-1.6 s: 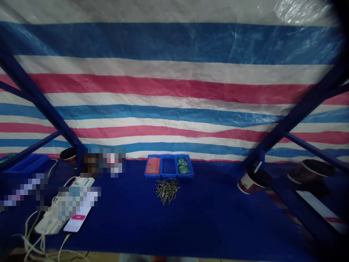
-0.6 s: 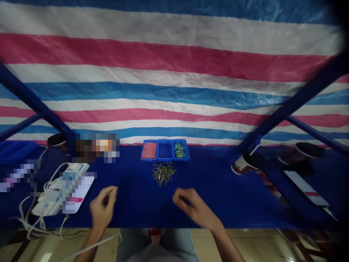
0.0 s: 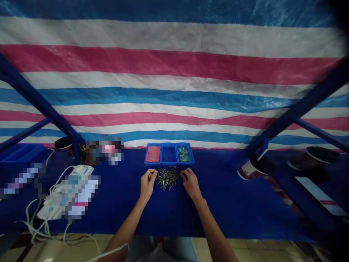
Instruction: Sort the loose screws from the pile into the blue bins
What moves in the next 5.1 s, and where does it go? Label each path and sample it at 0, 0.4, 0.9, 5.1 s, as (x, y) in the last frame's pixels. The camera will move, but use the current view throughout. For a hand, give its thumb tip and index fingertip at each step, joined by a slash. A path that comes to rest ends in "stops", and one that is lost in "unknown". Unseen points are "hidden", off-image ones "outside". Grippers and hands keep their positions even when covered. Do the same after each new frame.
left hand: (157, 172)/(158, 175) (158, 173)/(160, 172) (161, 176)/(163, 177) (161, 174)/(161, 182)
right hand: (183, 174)/(180, 175) (180, 173)/(177, 175) (165, 176)/(162, 177) unknown

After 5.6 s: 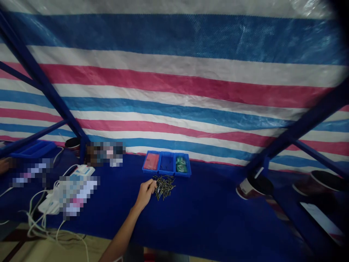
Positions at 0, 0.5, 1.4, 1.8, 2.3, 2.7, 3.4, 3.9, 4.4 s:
small metal screw: hidden hidden (159, 186) (158, 186) (172, 162) hidden hidden hidden hidden
left hand: (156, 181)/(156, 189) (158, 183)/(159, 185) (159, 185)/(160, 189) (157, 184)/(154, 194) (151, 179)/(148, 186) (156, 183)/(147, 190) (157, 184)/(157, 189) stops

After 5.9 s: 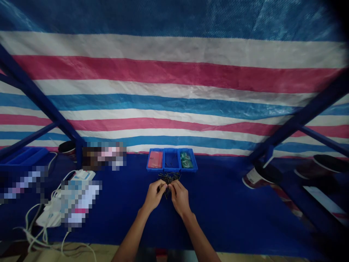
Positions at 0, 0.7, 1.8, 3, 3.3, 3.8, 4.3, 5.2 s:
left hand: (167, 184)/(166, 191) (166, 183)/(165, 191) (165, 183)/(164, 190) (157, 178)/(159, 185) (157, 178)/(159, 186) (158, 178)/(160, 186) (159, 178)/(160, 186) (163, 182)/(165, 184)
right hand: (171, 185)/(168, 187) (171, 186)/(167, 189) (170, 186)/(168, 190) (181, 183)/(180, 184) (182, 185)/(179, 185) (182, 184)/(180, 184) (183, 183)/(182, 187) (170, 185)/(168, 187)

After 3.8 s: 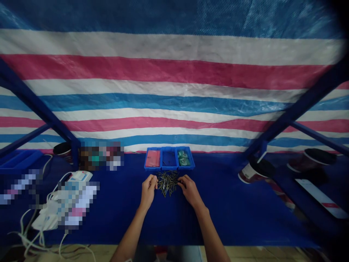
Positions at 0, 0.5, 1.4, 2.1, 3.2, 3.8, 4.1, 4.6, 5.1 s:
left hand: (156, 177)/(157, 184) (156, 177)/(157, 184) (161, 180)/(163, 182) (164, 182)/(164, 182) (164, 182)/(164, 183) (164, 181)/(164, 186) (164, 181)/(163, 186) (163, 181)/(163, 186) (162, 181)/(161, 189)
right hand: (179, 182)/(177, 182) (180, 181)/(179, 184) (168, 183)/(166, 185) stops

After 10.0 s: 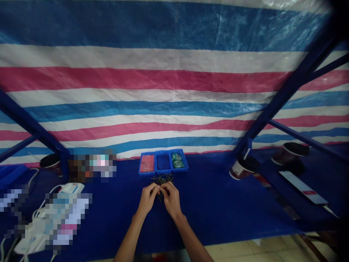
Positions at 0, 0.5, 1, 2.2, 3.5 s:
small metal screw: (160, 186) (161, 187) (158, 188) (168, 152) hidden
left hand: (159, 186)/(159, 194) (160, 187)/(160, 194) (157, 185)/(155, 195) (154, 183)/(151, 193) (155, 184)/(151, 193)
right hand: (163, 187)/(160, 190) (163, 186)/(161, 194) (162, 188)/(158, 191) (172, 155)/(168, 153) (174, 186)/(171, 186)

